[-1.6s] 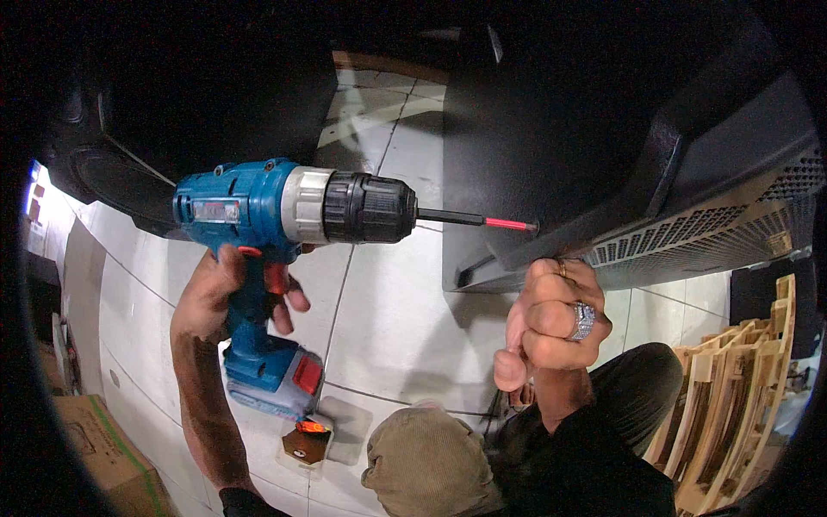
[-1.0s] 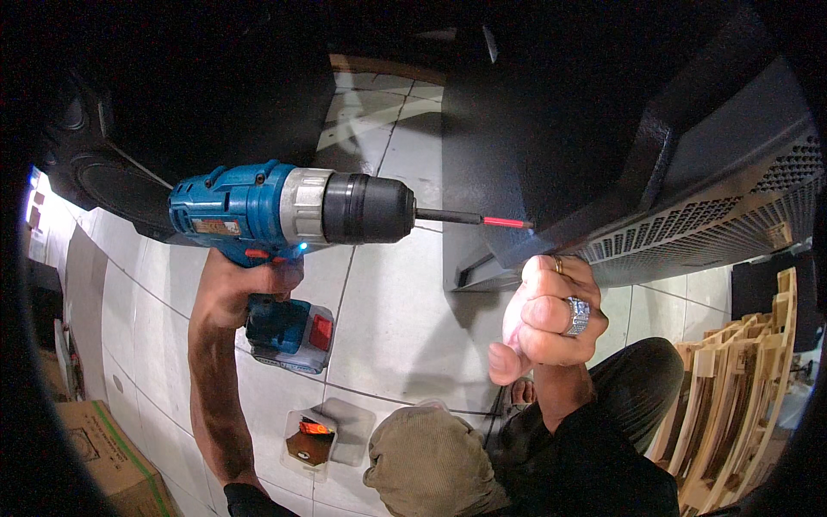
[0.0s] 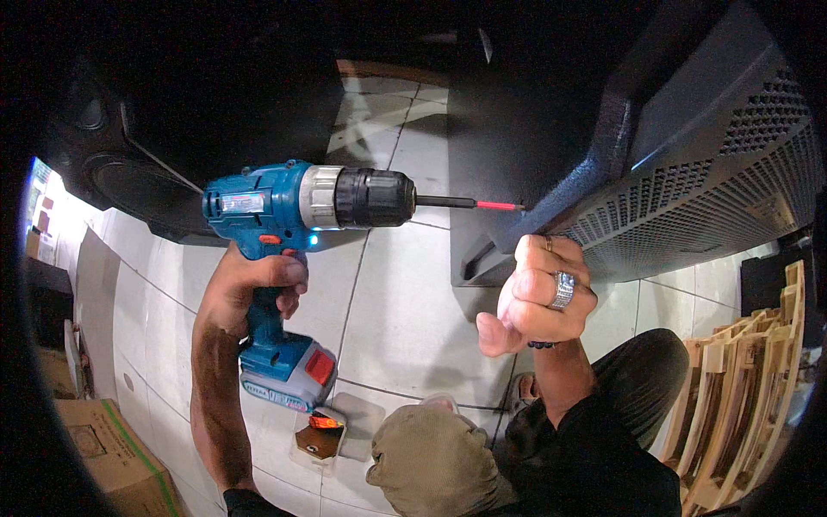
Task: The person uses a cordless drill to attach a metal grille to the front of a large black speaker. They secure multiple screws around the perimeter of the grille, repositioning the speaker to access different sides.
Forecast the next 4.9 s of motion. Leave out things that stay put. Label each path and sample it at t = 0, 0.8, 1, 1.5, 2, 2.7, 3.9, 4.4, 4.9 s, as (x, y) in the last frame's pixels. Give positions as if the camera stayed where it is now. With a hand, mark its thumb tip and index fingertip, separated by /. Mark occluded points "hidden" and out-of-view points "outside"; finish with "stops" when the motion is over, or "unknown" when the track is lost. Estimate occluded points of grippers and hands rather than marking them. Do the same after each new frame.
blue cordless drill with red-tipped bit: (275, 222) (288, 327) (331, 321) (354, 311) (356, 310) (352, 282) stops
left hand: (298, 272)/(296, 260) (313, 336)/(312, 330) (355, 328)/(350, 328) (378, 317)/(373, 321) (381, 316)/(378, 319) (373, 296)/(368, 298) stops
right hand: (480, 303)/(533, 315) (476, 294)/(484, 307) (478, 285)/(475, 287) (481, 279)/(479, 281) stops

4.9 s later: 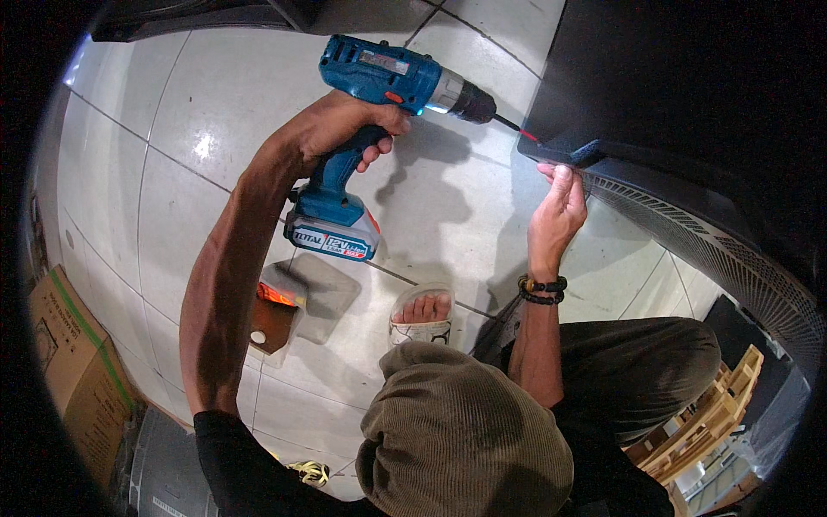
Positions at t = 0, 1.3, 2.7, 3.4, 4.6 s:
left hand: (406, 128)/(397, 133) (410, 134)/(399, 137) (413, 111)/(391, 124) (409, 112)/(392, 125) (399, 132)/(393, 138)
right hand: (566, 169)/(548, 166) (566, 169)/(549, 165) (529, 157)/(512, 150) (516, 107)/(496, 94) (561, 169)/(547, 170)

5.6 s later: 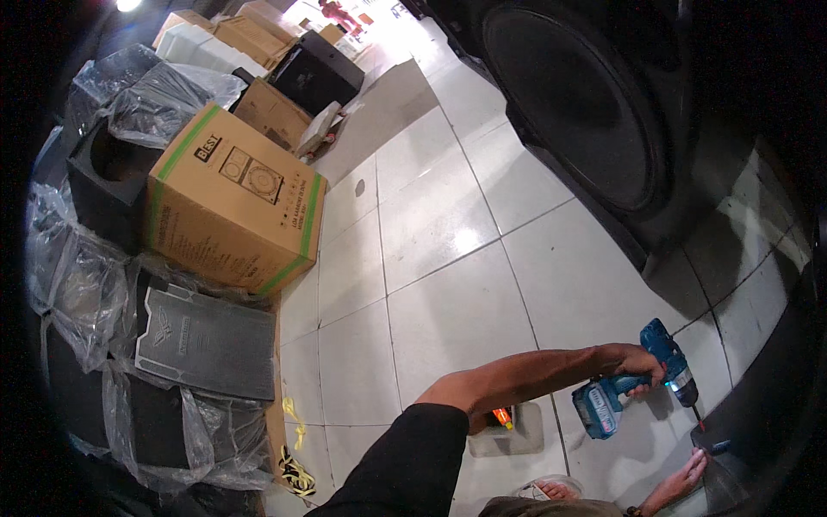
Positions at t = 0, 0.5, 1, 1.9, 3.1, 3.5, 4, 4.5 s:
blue cordless drill with red-tipped bit: (656, 363) (665, 354) (605, 336) (580, 372) stops
left hand: (655, 389)/(650, 388) (670, 371)/(657, 376) (603, 344)/(606, 351) (588, 394)/(581, 385) (502, 344)/(510, 334) (466, 381)/(465, 361) (515, 411)/(519, 405) (498, 441)/(493, 425)
right hand: (699, 457)/(697, 455) (696, 455)/(697, 450) (682, 462)/(688, 453) (613, 441)/(618, 438) outside outside stops

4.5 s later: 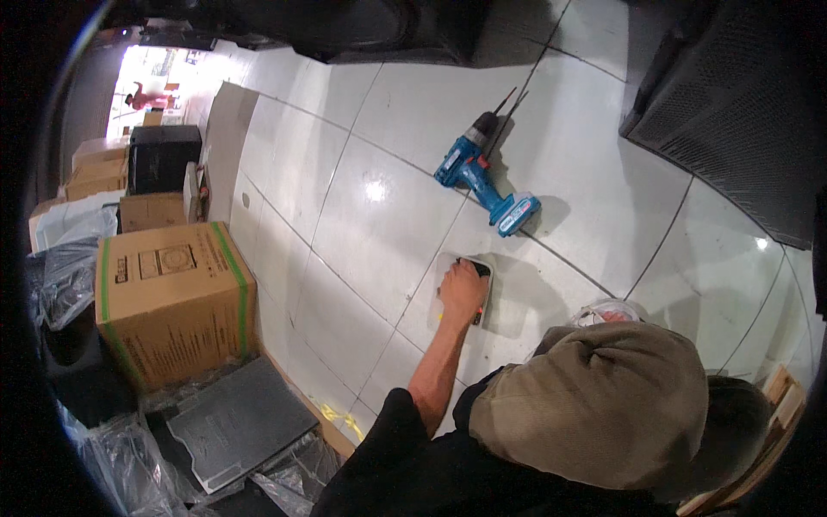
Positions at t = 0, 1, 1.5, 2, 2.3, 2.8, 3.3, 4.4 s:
blue cordless drill with long silver bit: hidden hidden hidden (732, 390) (748, 396) (780, 399) (778, 403) hidden
left hand: (478, 280)/(463, 272) (469, 271)/(466, 267) (447, 268)/(449, 267) (590, 183)/(599, 184) (738, 192)/(736, 197) (814, 195)/(812, 215) unknown
right hand: (681, 380)/(701, 363) (682, 298)/(695, 278) (686, 333)/(699, 315) (708, 389)/(721, 375) (724, 400)/(739, 386) (766, 398)/(785, 387) (766, 406)/(791, 392) unknown

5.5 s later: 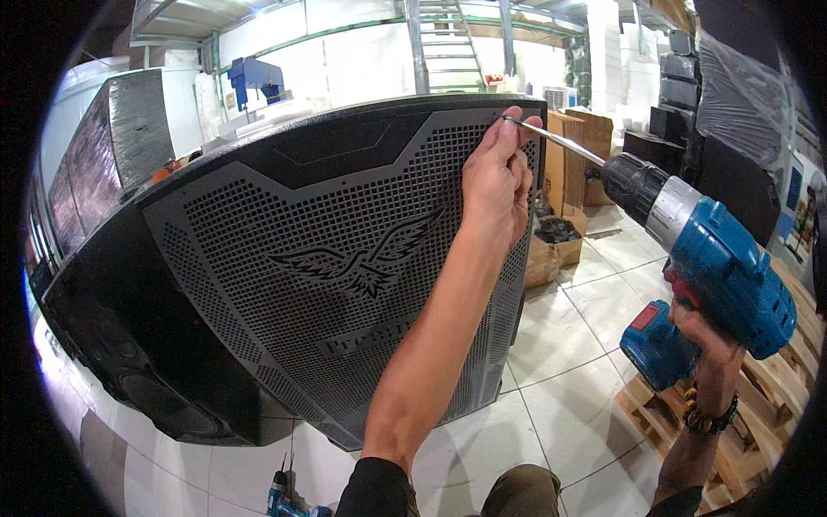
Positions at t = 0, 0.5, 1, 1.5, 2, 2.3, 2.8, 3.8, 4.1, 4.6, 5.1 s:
blue cordless drill with long silver bit: (711, 269) (714, 258) (719, 250) (721, 250) (734, 242) (724, 234) (721, 230) (711, 235) (700, 248) (562, 461) (477, 502)
small black screws: (505, 118) (504, 115) (506, 115) (505, 115) (519, 115) (509, 114) (505, 115) (509, 116) (502, 115) (414, 291) (355, 406)
left hand: (504, 123)/(523, 115) (502, 122)/(522, 113) (504, 121)/(522, 111) (504, 121)/(524, 112) (512, 122)/(531, 116) (509, 126)/(533, 122) (508, 122)/(531, 120) (502, 119)/(523, 117) (492, 117)/(515, 116) (365, 370)/(386, 377) (334, 400)/(357, 404)
right hand: (673, 307)/(681, 268) (682, 308)/(687, 270) (686, 302)/(689, 266) (688, 300)/(691, 259) (708, 290)/(695, 252) (703, 294)/(692, 262) (701, 292)/(691, 258) (693, 296)/(686, 256) (670, 297)/(666, 262) (556, 462)/(557, 442) (496, 496)/(479, 490)

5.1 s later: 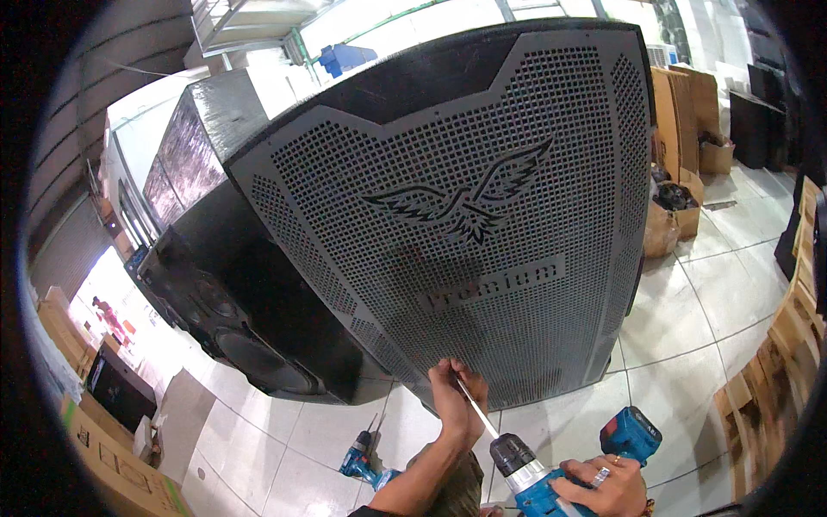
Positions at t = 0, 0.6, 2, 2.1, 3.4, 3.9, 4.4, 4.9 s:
blue cordless drill with long silver bit: (549, 495) outside outside outside outside outside (545, 456) (531, 450)
small black screws: (452, 370) (440, 379) (442, 377) (442, 377) (447, 376) (441, 383) hidden hidden
left hand: (431, 362)/(455, 368) (430, 368)/(449, 375) (430, 366)/(454, 373) (430, 366)/(454, 374) (436, 365)/(455, 375) (426, 369)/(448, 378) (467, 355)/(485, 362) (458, 353)/(477, 359)
right hand: (571, 491)/(557, 481) (564, 511)/(547, 509) (562, 508)/(548, 503) (563, 507)/(548, 502) (567, 503)/(553, 502) (568, 506)/(558, 501) (577, 465)/(563, 464) (550, 456)/(534, 452)

